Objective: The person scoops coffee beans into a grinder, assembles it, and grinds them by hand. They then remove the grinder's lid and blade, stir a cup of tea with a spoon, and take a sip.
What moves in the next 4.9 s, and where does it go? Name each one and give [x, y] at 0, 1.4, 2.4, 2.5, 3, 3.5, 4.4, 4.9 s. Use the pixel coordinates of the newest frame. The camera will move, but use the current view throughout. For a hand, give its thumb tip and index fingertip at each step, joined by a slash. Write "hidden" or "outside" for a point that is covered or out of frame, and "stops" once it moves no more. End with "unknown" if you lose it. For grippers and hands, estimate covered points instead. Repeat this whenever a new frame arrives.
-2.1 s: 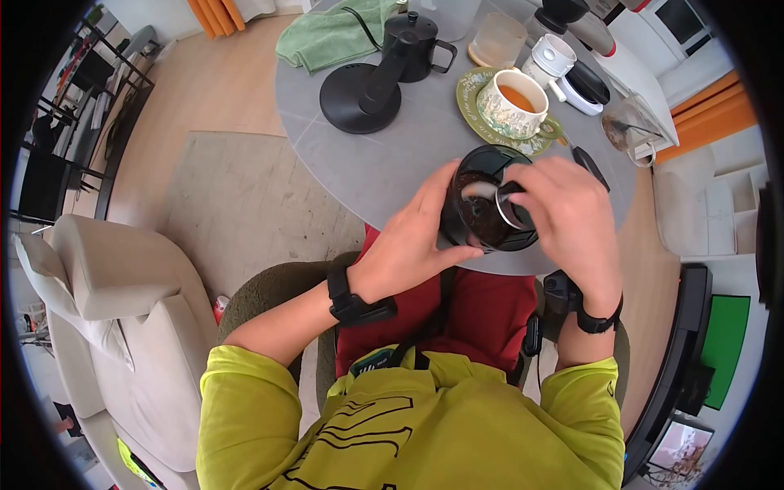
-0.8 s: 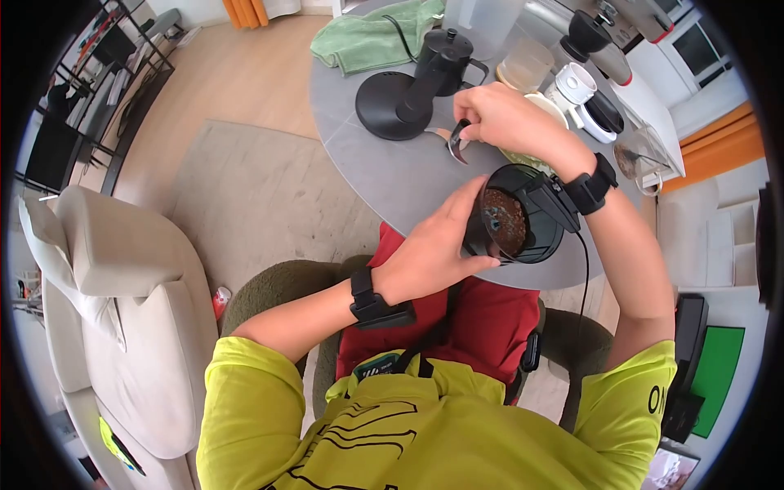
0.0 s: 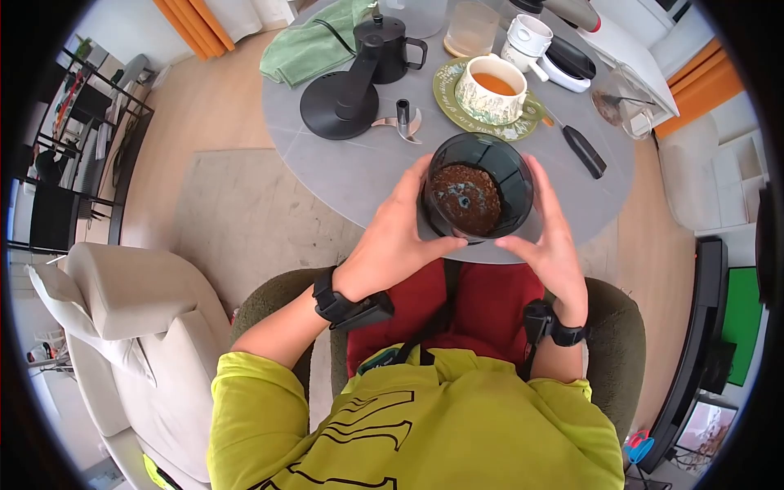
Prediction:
smoky transparent grinder container: [474, 191] [484, 226] [492, 213] [494, 219] [485, 222] [493, 198] [494, 202] [481, 230]
left hand: [458, 246]/[433, 152] [451, 282]/[432, 179] [457, 266]/[446, 162] [462, 282]/[455, 174] [459, 272]/[439, 175] [444, 240]/[464, 151] [459, 261]/[449, 152] [464, 263]/[437, 179]
right hand: [495, 242]/[532, 157] [483, 280]/[526, 178] [475, 286]/[552, 170] [478, 288]/[551, 172] [502, 265]/[529, 173] [478, 270]/[537, 167] [481, 276]/[545, 172] [511, 246]/[519, 187]

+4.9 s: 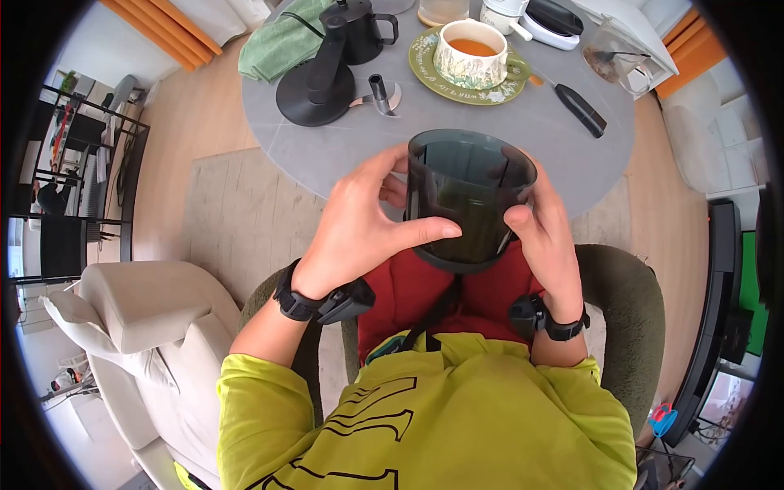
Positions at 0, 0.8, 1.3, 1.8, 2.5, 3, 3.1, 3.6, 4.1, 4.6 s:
smoky transparent grinder container: [467, 200] [472, 163] [467, 166] [461, 159] [464, 159] [473, 171] [482, 173] [493, 167] [465, 156] [466, 158]
curved metal grinder blade with black shaft: [380, 97] [380, 97] [380, 97] [380, 97] [384, 96] [493, 138] [488, 157] [475, 167] [466, 163] [466, 163]
left hand: [452, 236]/[416, 150] [436, 219]/[411, 110] [435, 221]/[413, 116] [428, 206]/[398, 108] [380, 90]/[375, 70] [462, 114]/[478, 85] [469, 144]/[485, 116] [463, 166]/[478, 147] [386, 93]/[352, 29] [336, 96]/[308, 76]
right hand: [497, 213]/[507, 150] [469, 245]/[531, 120] [470, 239]/[522, 125] [469, 218]/[508, 126] [468, 215]/[513, 125] stops

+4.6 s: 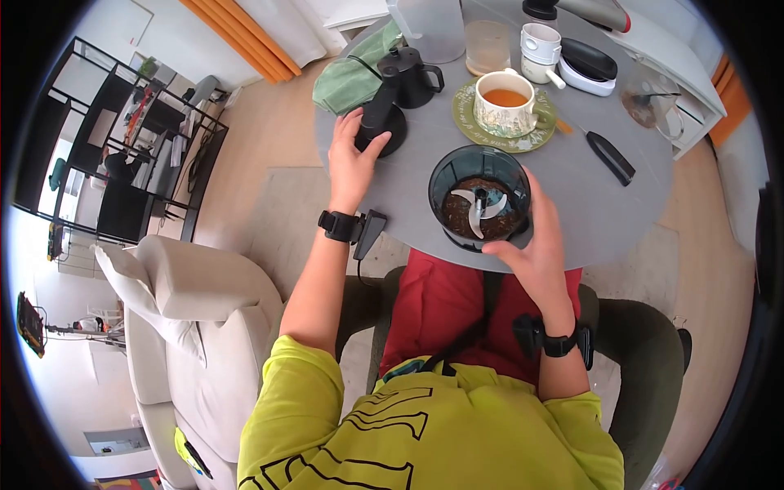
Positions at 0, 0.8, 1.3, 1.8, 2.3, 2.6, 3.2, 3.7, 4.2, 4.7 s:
smoky transparent grinder container: [480, 198] [502, 237] [513, 232] stops
black grinder lid with crank handle: [377, 127] [501, 188] [494, 188] [485, 188] [488, 188] [490, 188] [494, 190] [494, 190] [489, 189] [496, 190]
left hand: [386, 136]/[365, 116] [476, 226]/[483, 172] [458, 222]/[465, 171] [443, 215]/[447, 159] [459, 194]/[447, 158] [454, 186]/[461, 147] [466, 174]/[469, 149] [460, 178]/[464, 151] [450, 183]/[446, 150] [458, 181]/[455, 153]

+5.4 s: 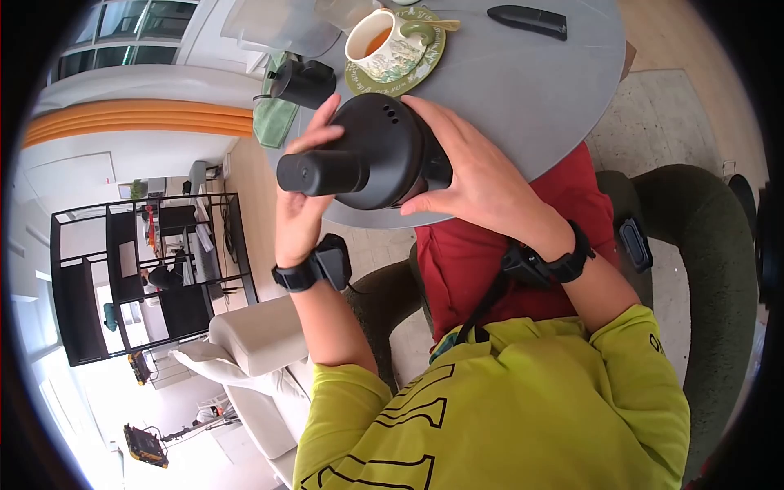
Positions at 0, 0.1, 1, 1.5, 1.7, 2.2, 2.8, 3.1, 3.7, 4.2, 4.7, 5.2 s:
smoky transparent grinder container: hidden hidden [433, 171] [434, 176] [433, 178] [432, 176] [432, 178] [413, 191] [397, 203] [384, 203] [360, 215] [363, 214]
black grinder lid with crank handle: [368, 152] [367, 151] [367, 153] [373, 152] [372, 152] [368, 153] [374, 153] [370, 156] [365, 156] [351, 163] [338, 171] [340, 169]
left hand: [342, 179]/[328, 121] [349, 177]/[311, 116] [330, 145]/[339, 112] [330, 139]/[336, 114] [333, 140]/[332, 114] [332, 139]/[334, 111] [337, 141]/[335, 118] [340, 151]/[339, 103] [338, 156]/[326, 123] [382, 207]/[304, 145] [369, 213]/[307, 147] unknown

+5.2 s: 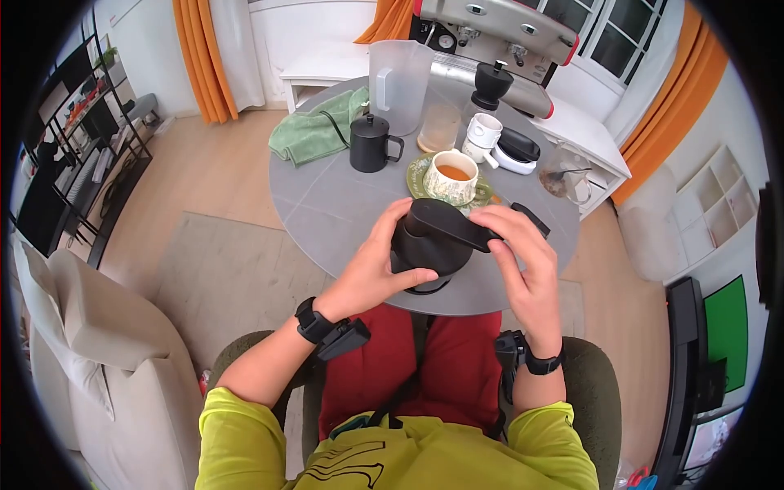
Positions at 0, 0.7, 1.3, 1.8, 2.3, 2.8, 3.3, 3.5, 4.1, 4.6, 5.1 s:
right hand: [479, 253]/[481, 213] [500, 246]/[503, 207] [500, 243]/[504, 209] [500, 244]/[506, 210] [500, 244]/[509, 208] [499, 249]/[499, 216] [513, 246]/[514, 215] [504, 244]/[504, 216] [509, 242]/[512, 212] [498, 246]/[502, 214] [501, 242]/[507, 208]

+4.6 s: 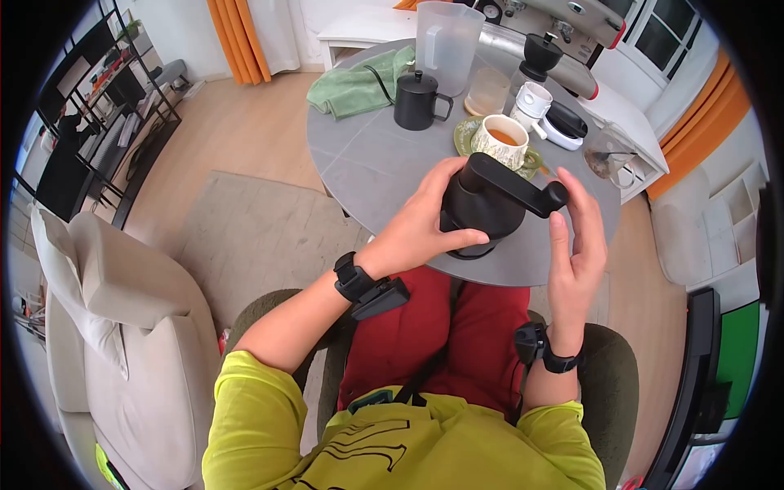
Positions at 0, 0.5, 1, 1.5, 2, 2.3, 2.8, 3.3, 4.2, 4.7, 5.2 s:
smoky transparent grinder container: [469, 245] [468, 244] [469, 245] [469, 245] [470, 245] [471, 245] [469, 245] [471, 244] [424, 146] [389, 143] [390, 139]
black grinder lid with crank handle: [485, 197] [486, 196] [485, 197] [485, 197] [485, 197] [485, 197] [486, 197] [485, 198] [396, 119] [363, 115] [375, 104]
right hand: [556, 211]/[563, 178] [559, 208]/[568, 173] [558, 212]/[571, 176] [560, 218]/[576, 179] [564, 218]/[585, 181] [560, 218]/[579, 182] [558, 212]/[575, 178] [547, 214]/[559, 181] [588, 213]/[600, 192] [563, 207]/[570, 189] [551, 203]/[548, 193]

